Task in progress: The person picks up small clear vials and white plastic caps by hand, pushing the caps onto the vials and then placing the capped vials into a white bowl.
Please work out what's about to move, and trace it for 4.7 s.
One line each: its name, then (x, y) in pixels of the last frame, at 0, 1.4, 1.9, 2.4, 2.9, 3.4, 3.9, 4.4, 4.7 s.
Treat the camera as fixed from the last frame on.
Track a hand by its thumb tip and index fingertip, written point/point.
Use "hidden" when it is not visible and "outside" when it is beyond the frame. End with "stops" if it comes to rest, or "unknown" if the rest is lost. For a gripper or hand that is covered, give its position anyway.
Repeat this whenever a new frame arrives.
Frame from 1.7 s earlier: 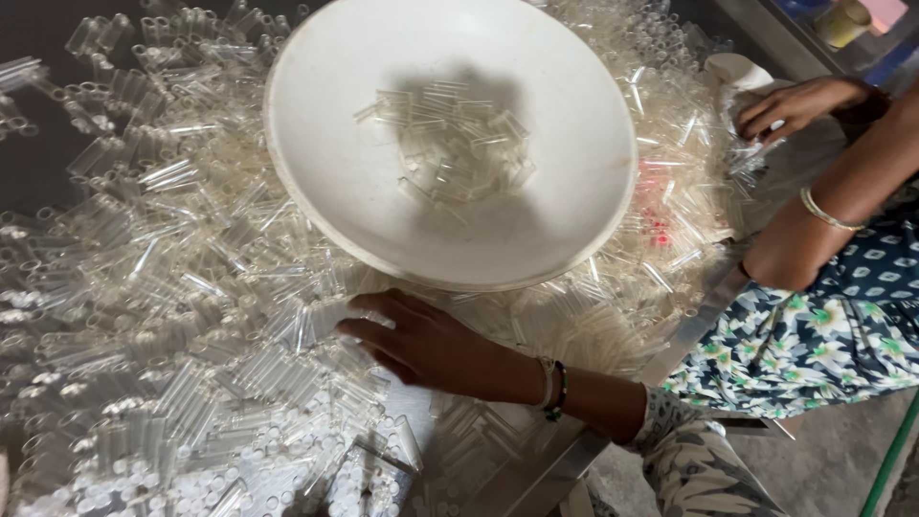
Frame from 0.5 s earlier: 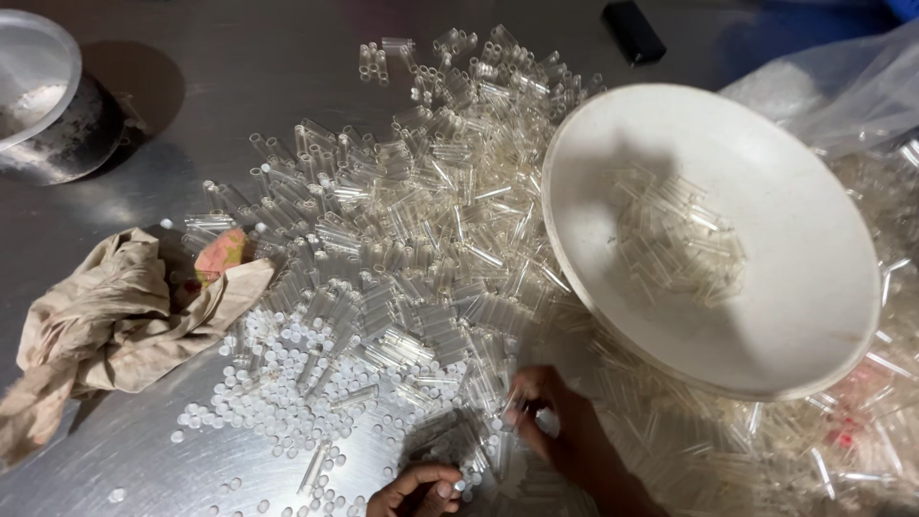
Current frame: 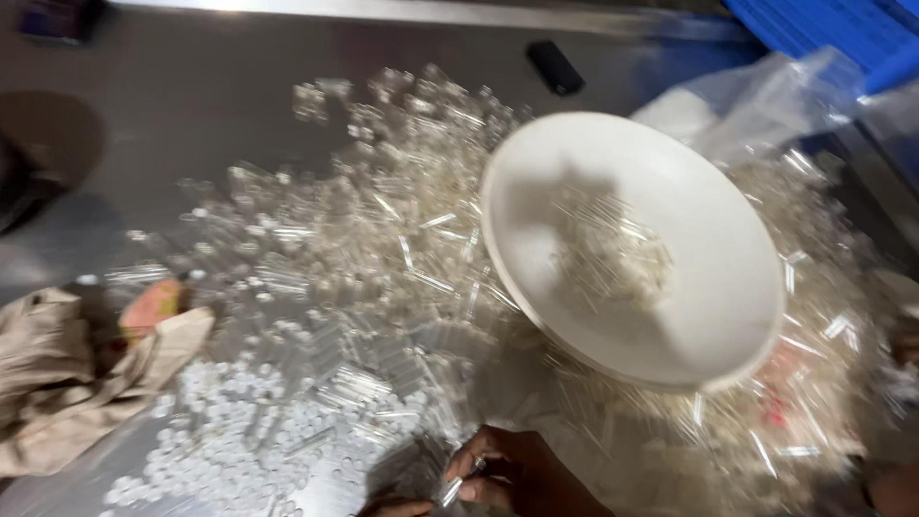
bunch of capped clear vials: (481, 477) (456, 499) (473, 503) (490, 506) (506, 510) (529, 474) outside (526, 441) (562, 387)
left hand: (428, 491)/(430, 486) (380, 504)/(379, 512) (370, 505)/(373, 507) outside outside (453, 512)/(423, 483) (414, 503)/(408, 467) outside/(387, 487) outside/(414, 492)
right hand: (469, 492)/(465, 480) (444, 513)/(439, 500) (539, 425)/(527, 395) (536, 468)/(512, 430) outside/(482, 509) (496, 507)/(492, 476) outside/(469, 510) (496, 456)/(492, 448) (534, 392)/(543, 378)

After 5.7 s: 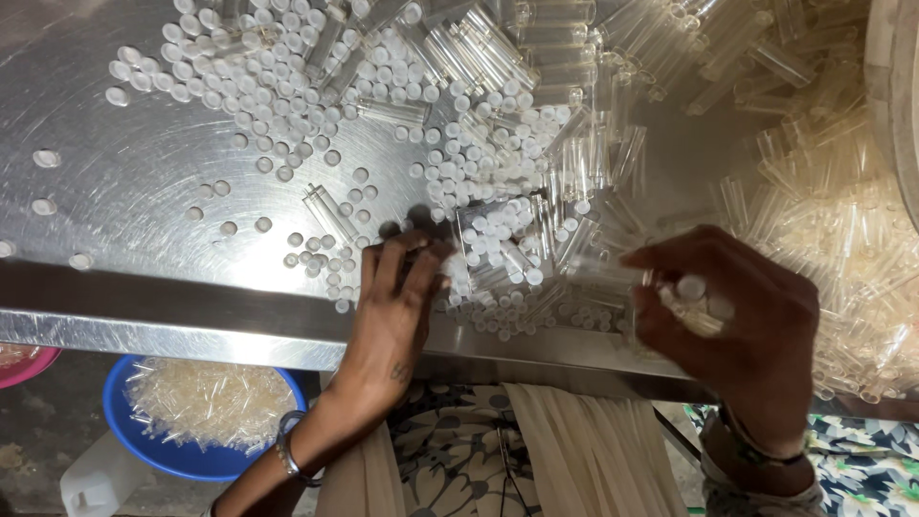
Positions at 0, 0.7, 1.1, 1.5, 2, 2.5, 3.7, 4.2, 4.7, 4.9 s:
bunch of capped clear vials: (692, 297) (532, 273) (721, 189) (684, 193) (521, 297) (582, 288) (662, 285) (644, 286) (575, 334) (521, 303)
left hand: (387, 297)/(442, 239) (438, 255)/(451, 228) (493, 262)/(505, 244) (509, 301)/(535, 286) (476, 274)/(497, 244) (364, 324)/(419, 257) (448, 266)/(464, 242) (527, 292)/(534, 246) (428, 270)/(450, 207) (402, 293)/(432, 225)
right hand: (633, 278)/(637, 264) (499, 294)/(519, 266) (662, 181)/(691, 189) (646, 194)/(677, 161) (506, 299)/(527, 280) (530, 293)/(550, 263) (602, 276)/(615, 253) (589, 277)/(609, 257) (538, 322)/(558, 309) (521, 308)/(526, 279)

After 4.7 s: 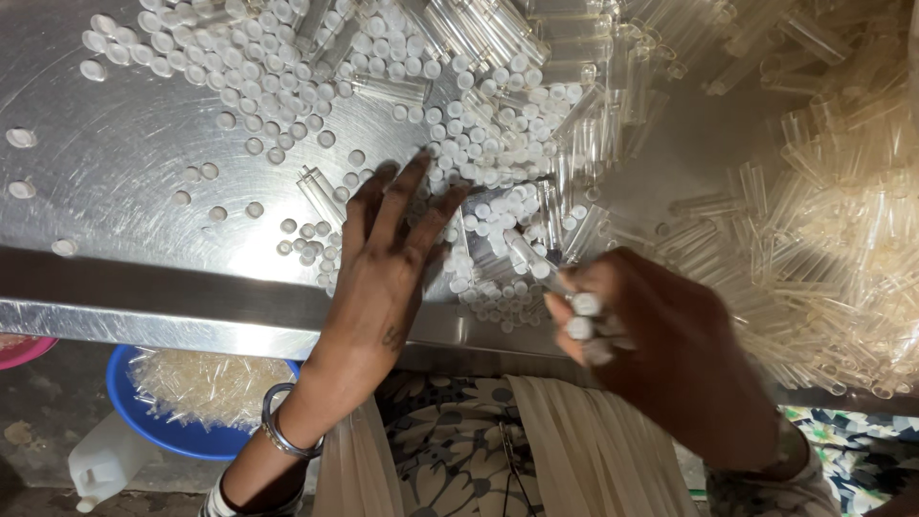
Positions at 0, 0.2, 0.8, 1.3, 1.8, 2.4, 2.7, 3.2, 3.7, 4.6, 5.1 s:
bunch of capped clear vials: (589, 325) (530, 289) (728, 196) (674, 180) (684, 322) (538, 309) (523, 292) (700, 192) (649, 215) (552, 305) (560, 284)
left hand: (432, 250)/(459, 183) (403, 273)/(438, 202) (448, 239)/(465, 229) (534, 277)/(548, 242) (405, 240)/(461, 160) (438, 212)/(450, 185) (433, 206)/(452, 176) (499, 236)/(512, 203) (509, 277)/(521, 253) (320, 165)/(328, 130) (345, 175)/(353, 115)
right hand: (549, 311)/(572, 298) (530, 294)/(538, 264) (638, 190)/(663, 178) (632, 178)/(657, 171) (611, 316)/(627, 280) (534, 309)/(541, 284) (511, 272)/(523, 250) (624, 181)/(651, 165) (601, 202)/(618, 156) (545, 276)/(535, 246) (534, 266)/(540, 247)

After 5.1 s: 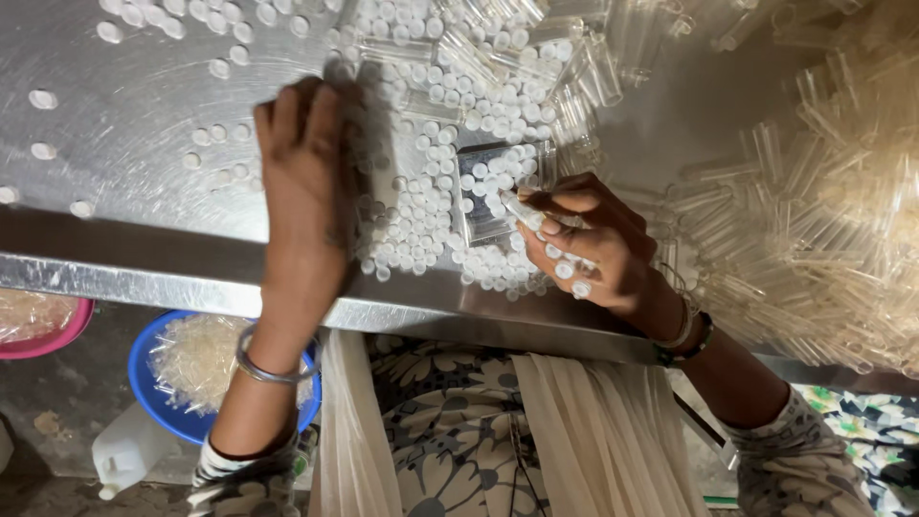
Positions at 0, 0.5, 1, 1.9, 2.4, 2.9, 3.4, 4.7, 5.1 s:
bunch of capped clear vials: hidden hidden hidden hidden hidden hidden hidden (674, 155) (666, 220)
left hand: (344, 148)/(349, 84) (393, 170)/(413, 136) (452, 185)/(441, 134) (388, 266)/(433, 186) (451, 209)/(462, 195) (529, 231)/(542, 218) (506, 256)/(510, 232) (498, 255)/(510, 228) (515, 247)/(523, 207)
right hand: (537, 238)/(544, 218) (736, 118)/(744, 105) (739, 5)/outside (787, 93)/(833, 46) (734, 86)/(722, 52) (666, 207)/(680, 186) (573, 282)/(548, 242) (652, 154)/(665, 111) (615, 213)/(647, 183)

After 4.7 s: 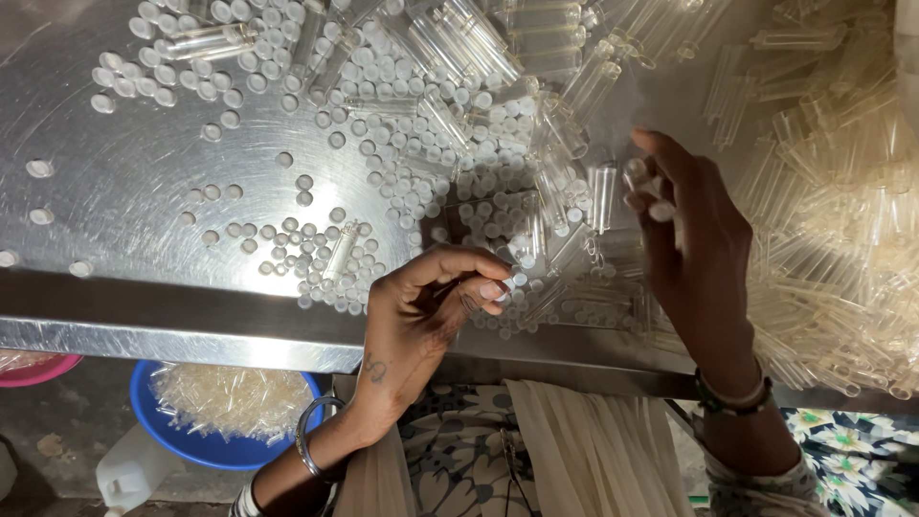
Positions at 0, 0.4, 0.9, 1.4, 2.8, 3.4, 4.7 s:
bunch of capped clear vials: (649, 191) (642, 254) (648, 255) (684, 211) (551, 310) (633, 253) (662, 277)
left hand: (487, 289)/(497, 265) (502, 282)/(508, 245) (478, 271)/(477, 224) (396, 293)/(437, 221) (478, 289)/(486, 266) (401, 303)/(417, 252) (522, 287)/(530, 254)
right hand: (629, 189)/(637, 152) (596, 248)/(623, 221) (585, 252)/(615, 224) (633, 194)/(664, 159) (516, 310)/(529, 279) (575, 241)/(580, 227) (584, 269)/(612, 250)

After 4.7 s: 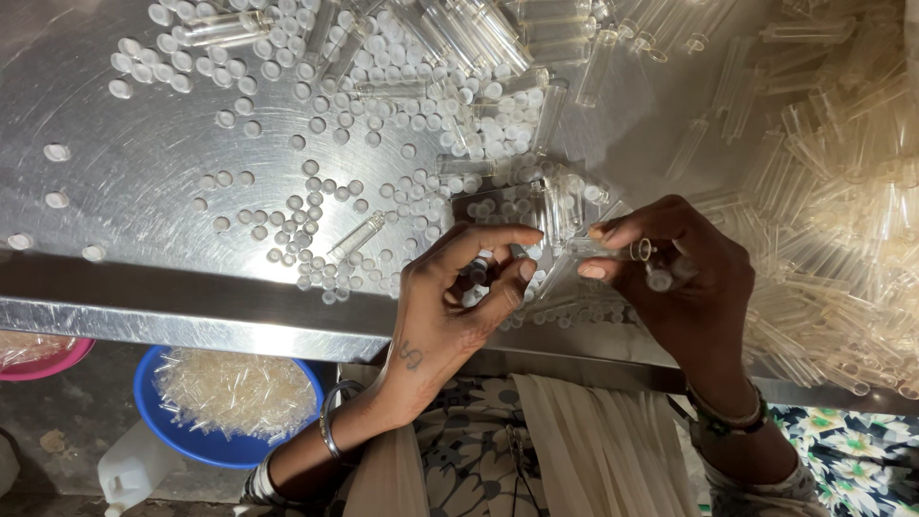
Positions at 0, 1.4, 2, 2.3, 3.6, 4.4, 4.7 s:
bunch of capped clear vials: (666, 270) (655, 225) (678, 249) (686, 278) (513, 280) (638, 85) (640, 186)
left hand: (526, 278)/(534, 246) (502, 292)/(530, 267) (534, 274)/(542, 244) (466, 245)/(473, 217) (408, 257)/(431, 194) (516, 259)/(516, 218) (513, 281)/(521, 248)
right hand: (588, 261)/(616, 243) (620, 207)/(625, 193) (635, 227)/(647, 205) (632, 262)/(644, 236) (487, 257)/(513, 255) (602, 85)/(636, 67) (603, 184)/(613, 139)

